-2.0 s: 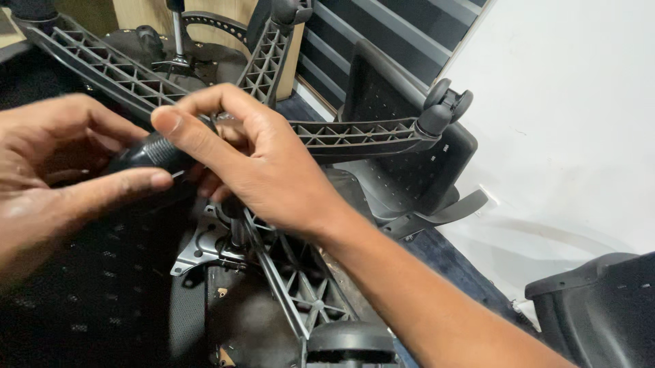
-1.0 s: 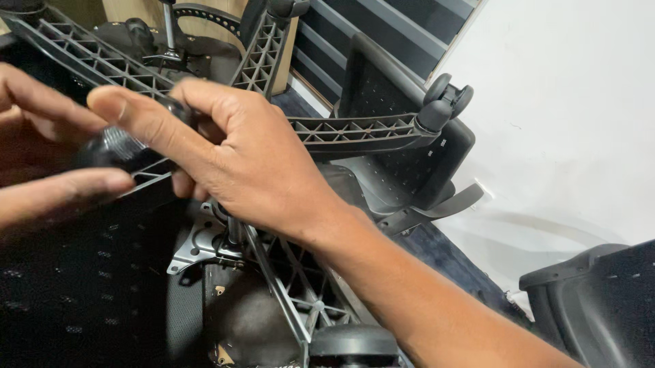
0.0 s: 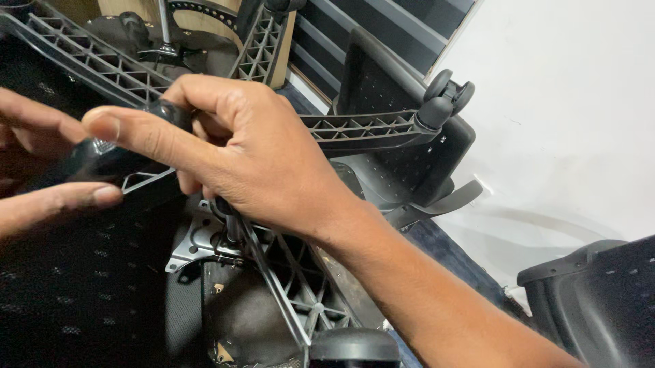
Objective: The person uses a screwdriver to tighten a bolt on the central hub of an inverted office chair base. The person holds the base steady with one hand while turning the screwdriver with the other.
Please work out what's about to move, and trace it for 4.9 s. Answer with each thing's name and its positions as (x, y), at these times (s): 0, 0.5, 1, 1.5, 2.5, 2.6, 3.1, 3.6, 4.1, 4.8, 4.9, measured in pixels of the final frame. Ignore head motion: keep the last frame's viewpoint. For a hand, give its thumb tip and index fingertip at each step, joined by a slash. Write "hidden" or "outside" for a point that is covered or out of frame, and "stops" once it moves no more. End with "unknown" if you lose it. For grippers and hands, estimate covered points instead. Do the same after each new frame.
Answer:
black-handled screwdriver: (90, 162) (101, 163) (110, 162) (89, 160) (106, 171) (111, 171) (111, 169) (117, 170) (122, 130) (129, 124) (112, 117)
left hand: (122, 192)/(107, 161) (123, 188)/(109, 168) (117, 193)/(107, 148) (111, 187)/(98, 137) (107, 193)/(121, 159) (99, 193)/(114, 173) (109, 197)/(97, 169) (107, 192)/(106, 164) (139, 157)/(138, 133) (123, 157)/(140, 162) (104, 151)/(126, 157)
right hand: (134, 136)/(149, 130) (148, 137)/(158, 141) (157, 131)/(182, 151) (136, 150)/(129, 134) (141, 143)/(164, 160) (146, 133)/(183, 166) (139, 143)/(146, 151) (136, 167)/(151, 147) (168, 84)/(185, 104) (180, 129)/(190, 111) (190, 176)/(183, 159)

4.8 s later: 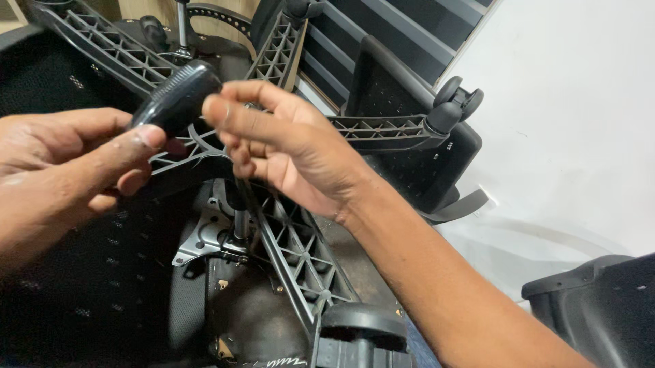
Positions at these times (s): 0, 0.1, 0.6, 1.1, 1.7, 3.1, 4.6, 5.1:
black-handled screwdriver: (156, 113) (140, 107) (108, 94) (110, 99) (119, 96) (96, 97) (118, 117) (118, 111)
left hand: (149, 143)/(162, 151) (133, 137)/(150, 145) (106, 124)/(124, 141) (111, 132)/(129, 142) (120, 131)/(135, 132) (93, 126)/(101, 94) (102, 116)/(120, 116) (110, 121)/(127, 130)
right hand: (214, 113)/(217, 101) (225, 153)/(211, 144) (430, 210)/(274, 198) (494, 162)/(331, 166) (499, 49)/(272, 109) (148, 56)/(148, 51) (142, 90)/(124, 75) (146, 72)/(138, 79)

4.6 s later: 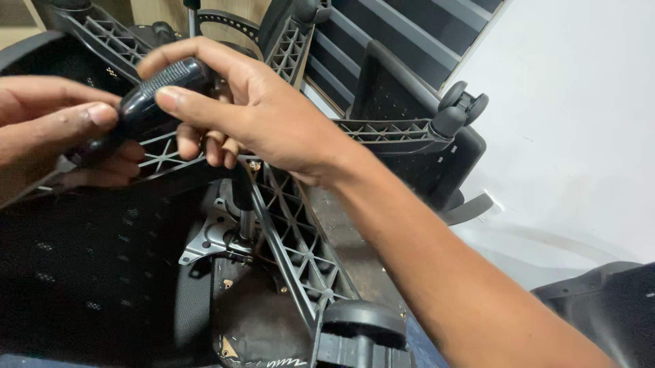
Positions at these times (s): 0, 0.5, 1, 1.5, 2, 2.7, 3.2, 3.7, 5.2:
black-handled screwdriver: (135, 114) (135, 109) (145, 97) (152, 97) (151, 100) (145, 103) (154, 102) (165, 117) (181, 129)
left hand: (120, 114)/(136, 115) (127, 119)/(143, 128) (141, 115)/(159, 124) (144, 117)/(158, 131) (142, 119)/(159, 132) (136, 123)/(154, 135) (142, 123)/(157, 133) (163, 138)/(158, 163) (182, 147)/(159, 179)
right hand: (159, 86)/(142, 74) (163, 70)/(154, 78) (156, 57)/(183, 88) (377, 2)/(341, 71) outside/(348, 39) (350, 52)/(345, 47) unknown

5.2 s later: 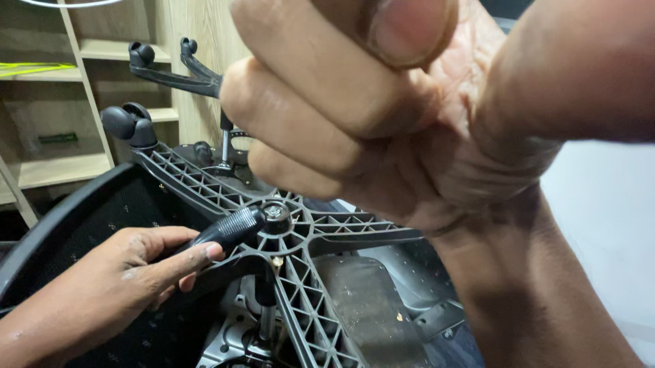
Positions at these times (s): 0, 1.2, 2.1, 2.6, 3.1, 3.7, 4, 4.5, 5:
black-handled screwdriver: (215, 237) (213, 237) (213, 236) (208, 234) (189, 230) (189, 232) (195, 237) stops
left hand: (216, 252)/(195, 281) (210, 255)/(185, 284) (213, 251)/(206, 257) (211, 248)/(201, 257) (186, 260)/(180, 234) (181, 256)/(179, 227) (171, 244)/(180, 245) (176, 261)/(175, 241) (181, 271)/(175, 237)

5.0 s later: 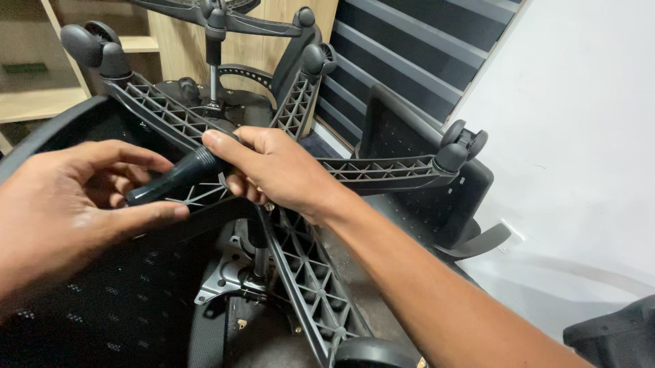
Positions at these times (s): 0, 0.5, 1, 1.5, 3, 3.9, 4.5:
left hand: (169, 212)/(161, 177) (157, 192)/(159, 181) (168, 191)/(167, 186) (163, 183)/(173, 187) (154, 190)/(163, 183) (175, 210)/(160, 187) (167, 220)/(154, 194)
right hand: (207, 136)/(219, 171) (210, 147)/(213, 161) (206, 150)/(204, 158) (202, 147)/(208, 151) (176, 172)/(191, 165) (200, 140)/(209, 175) (194, 147)/(225, 192)

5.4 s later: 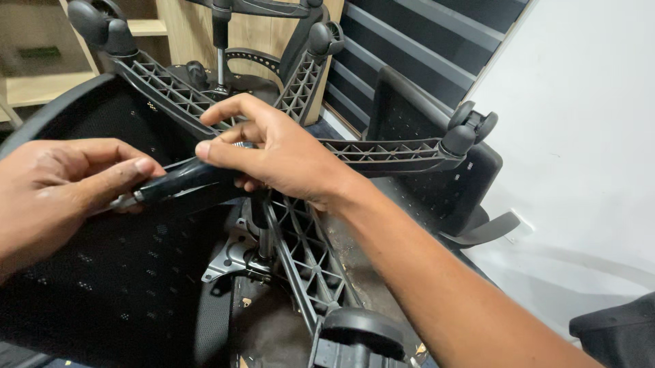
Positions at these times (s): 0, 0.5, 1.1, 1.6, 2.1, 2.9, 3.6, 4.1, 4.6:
black-handled screwdriver: (178, 181) (177, 164) (188, 136) (155, 151) (161, 176) (155, 184) (156, 203) (221, 144) (202, 209)
left hand: (149, 168)/(160, 170) (155, 179)/(163, 163) (168, 152)/(162, 129) (160, 183)/(138, 147) (169, 199)/(159, 165) (178, 209)/(162, 159) (183, 219)/(177, 186) (222, 176)/(217, 123) (152, 246)/(161, 243)
right hand: (197, 146)/(207, 133) (208, 150)/(200, 138) (229, 138)/(215, 103) (190, 151)/(179, 120) (178, 165)/(187, 150) (192, 156)/(222, 210) (194, 194)/(209, 220) (265, 108)/(250, 112) (252, 176)/(240, 166)

